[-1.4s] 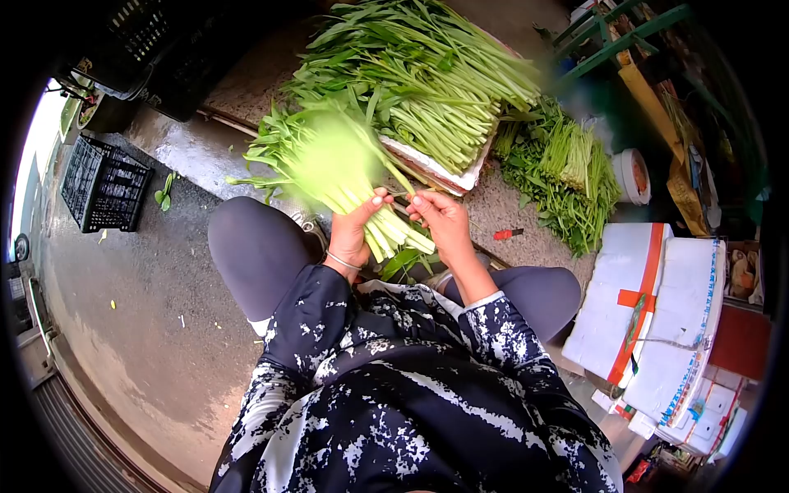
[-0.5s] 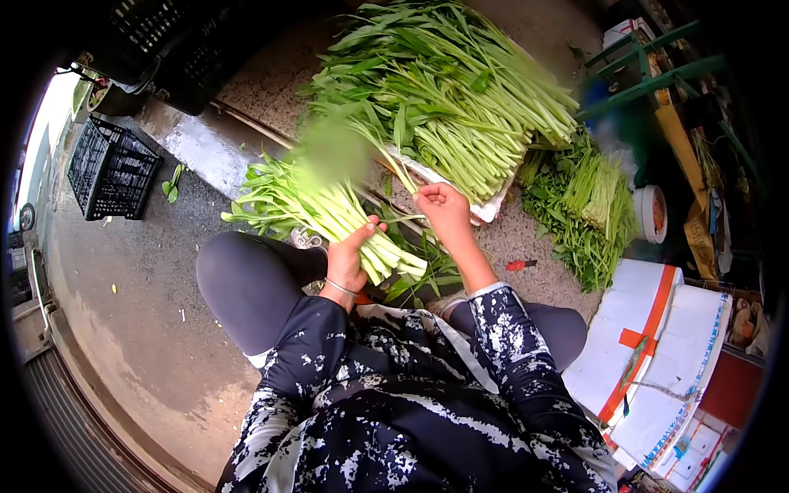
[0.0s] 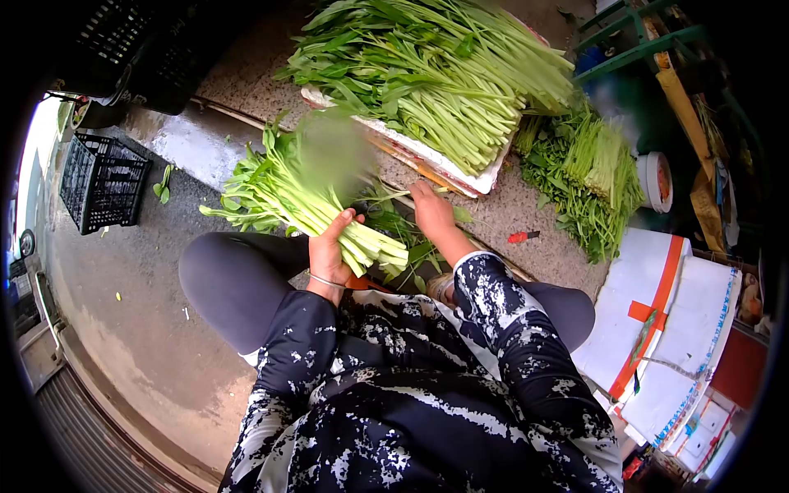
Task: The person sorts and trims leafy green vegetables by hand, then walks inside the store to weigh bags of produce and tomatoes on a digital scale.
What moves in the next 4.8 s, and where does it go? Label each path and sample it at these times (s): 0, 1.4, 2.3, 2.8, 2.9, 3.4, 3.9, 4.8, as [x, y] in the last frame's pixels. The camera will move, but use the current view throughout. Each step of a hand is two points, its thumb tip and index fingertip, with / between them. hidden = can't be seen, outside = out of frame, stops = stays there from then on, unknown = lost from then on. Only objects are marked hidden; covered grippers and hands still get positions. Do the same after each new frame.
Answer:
large bunch of water spinach: [306, 206] [399, 201] [381, 200] [373, 184] [371, 185] [378, 207] [374, 206] [331, 181]
left hand: [348, 214]/[348, 210] [431, 264]/[432, 244] [414, 260]/[411, 241] [418, 258]/[415, 230] [418, 261]/[414, 229] [425, 262]/[423, 236] [417, 268]/[414, 243] [380, 217]/[381, 204]
right hand: [419, 197]/[414, 191] [447, 256]/[444, 239] [440, 266]/[448, 268] [418, 241]/[425, 229] [413, 237]/[419, 230] [428, 211]/[427, 203] [484, 162]/[485, 159] [450, 145]/[449, 139]

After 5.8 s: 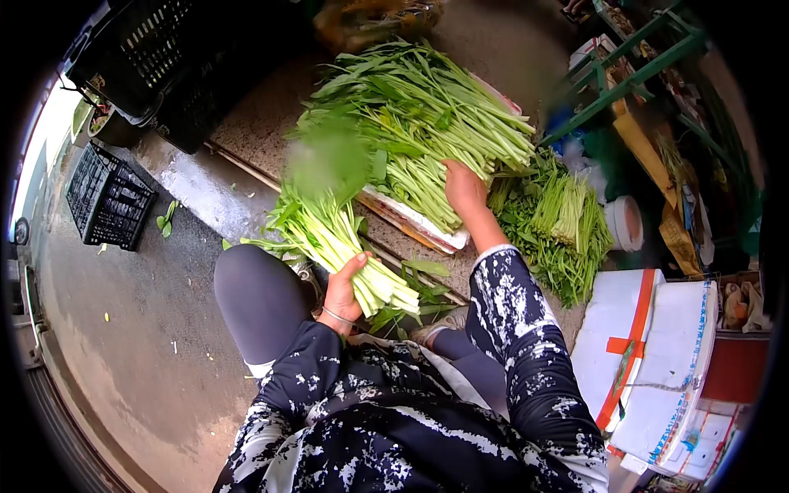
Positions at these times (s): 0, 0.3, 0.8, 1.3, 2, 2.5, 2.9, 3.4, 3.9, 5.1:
large bunch of water spinach: [330, 239] [322, 239] [332, 242] [355, 243] [357, 246] [360, 245] [346, 242] [337, 249] [342, 254] [354, 228]
left hand: [361, 256]/[366, 254] [355, 253]/[361, 250] [367, 263]/[374, 257] [382, 284]/[387, 264] [383, 287]/[387, 271] [387, 286]/[389, 272] [381, 282]/[379, 267] [372, 271]/[377, 259] [369, 270]/[377, 258] [390, 305]/[392, 276]
right hand: [445, 175]/[443, 165] [450, 165]/[448, 160] [464, 226]/[452, 219] [419, 295]/[412, 283] [412, 289]/[413, 279] [397, 271]/[399, 267] [387, 270]/[390, 267] [422, 276]/[422, 272] [399, 279]/[394, 277] [373, 332]/[374, 279]

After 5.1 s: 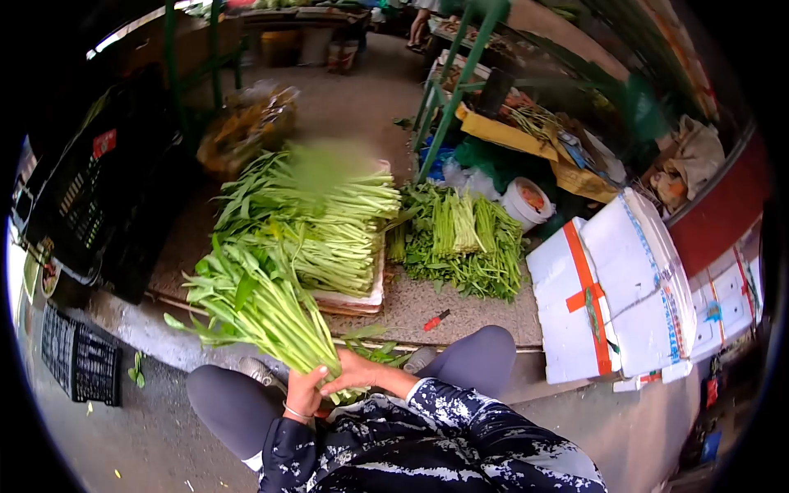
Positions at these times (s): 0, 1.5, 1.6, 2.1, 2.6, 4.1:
large bunch of water spinach: [274, 320] [266, 313] [263, 311] [252, 310] [242, 296] [168, 340]
small red-handled knife: [435, 320] [445, 313] [442, 316] [438, 319] [386, 315] [222, 330]
left hand: [324, 367]/[319, 346] [278, 321]/[283, 312] [272, 318]/[275, 309] [259, 320]/[263, 299] [241, 292]/[245, 272] [176, 301]/[178, 296]
right hand: [323, 394]/[309, 355] [429, 302]/[440, 311] [437, 314]/[451, 323] [432, 320]/[436, 328] [382, 311]/[383, 308] [218, 336]/[217, 319]

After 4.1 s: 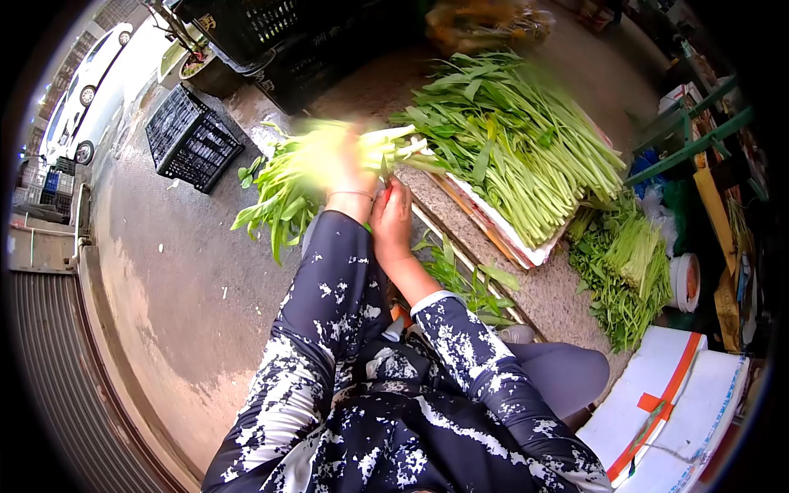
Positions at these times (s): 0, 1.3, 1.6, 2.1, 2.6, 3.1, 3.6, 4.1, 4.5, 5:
large bunch of water spinach: [314, 163] [310, 163] [308, 166] [304, 146] [318, 119] [337, 113] [371, 119] [421, 105] [470, 120] [456, 125]
small red-handled knife: [387, 187] [381, 181] [389, 198] [385, 188] [412, 169] [430, 187] [506, 244] [555, 274] [529, 279] [529, 279]
left hand: [350, 130]/[356, 127] [338, 135]/[342, 132] [338, 137]/[338, 135] [348, 135]/[349, 130] [368, 135]/[371, 127] [362, 144]/[370, 133] [382, 142]/[392, 128] [436, 151]/[442, 137] [476, 178]/[479, 160] [484, 190]/[489, 173]
right hand: [381, 191]/[391, 175] [372, 186]/[380, 183] [382, 211]/[389, 214] [382, 198]/[388, 201] [402, 185]/[403, 192] [424, 197]/[418, 207] [508, 260]/[506, 262] [558, 269]/[565, 285] [479, 201]/[517, 162] [456, 215]/[462, 188]

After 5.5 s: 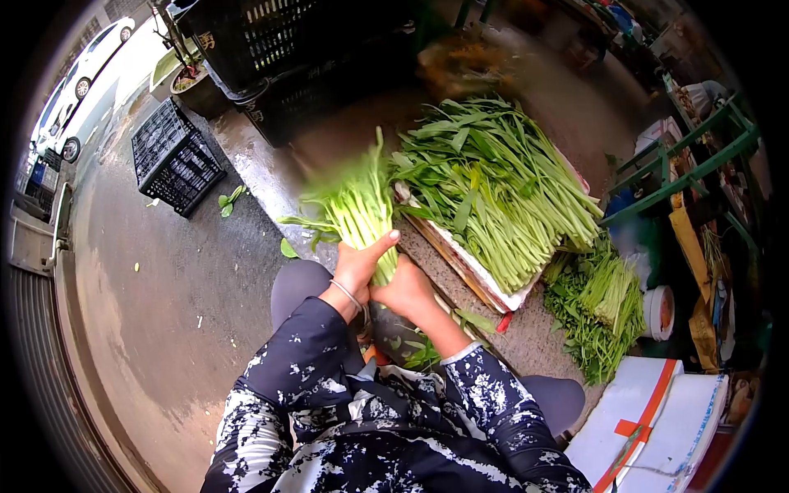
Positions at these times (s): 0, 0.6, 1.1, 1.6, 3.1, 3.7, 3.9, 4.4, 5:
large bunch of water spinach: [361, 212] [335, 140] [371, 112] [368, 129] [366, 139] stops
small bunch of water spinach stalks: hidden hidden hidden hidden [539, 178] [480, 213] [447, 212] [437, 197] [436, 209]
left hand: [395, 236]/[387, 230] [344, 166]/[345, 172] [365, 139]/[357, 116] [349, 164]/[341, 127] [430, 254]/[433, 231] [466, 235]/[464, 237] [449, 215]/[456, 221] [444, 218]/[448, 223] [449, 231]/[458, 236]
right hand: [374, 286]/[395, 269] [318, 219]/[340, 188] [389, 265]/[394, 258] [379, 362]/[385, 370] [547, 205]/[552, 202] [483, 261]/[487, 262] [466, 260]/[469, 256] [559, 202]/[561, 197] [498, 249]/[502, 250]

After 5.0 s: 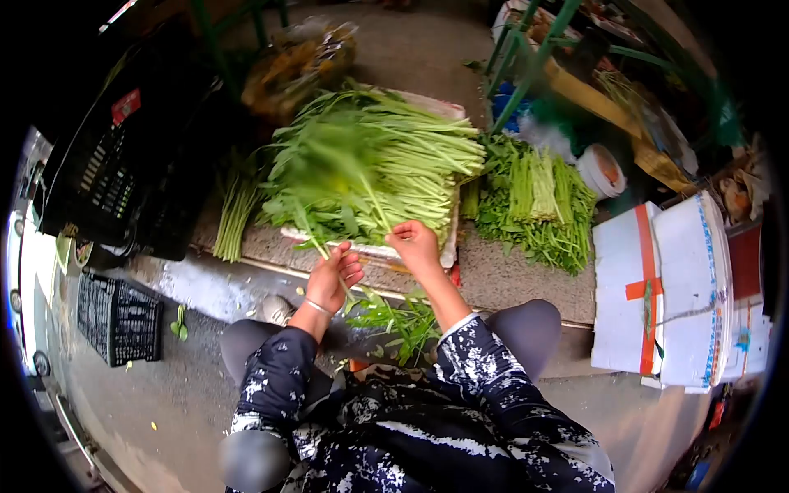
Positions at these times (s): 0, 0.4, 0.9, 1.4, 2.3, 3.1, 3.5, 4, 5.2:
small bunch of water spinach stalks: [313, 239] [326, 238] [342, 235] [320, 234] [323, 231] [335, 237] [335, 230] [300, 217] [314, 231]
left hand: [335, 249]/[348, 246] [346, 245]/[357, 240] [354, 254]/[364, 254] [329, 241]/[340, 243] [337, 244]/[349, 249] [364, 260]/[358, 256] [360, 257]/[354, 260] [335, 239]/[335, 239] [341, 243]/[344, 242]
right hand: [387, 235]/[394, 232] [372, 271]/[379, 262] [367, 265]/[363, 272] [374, 296]/[379, 300] [437, 196]/[435, 196] [366, 294]/[371, 285] [386, 287]/[385, 290] [434, 159]/[455, 121] [442, 200]/[450, 190]

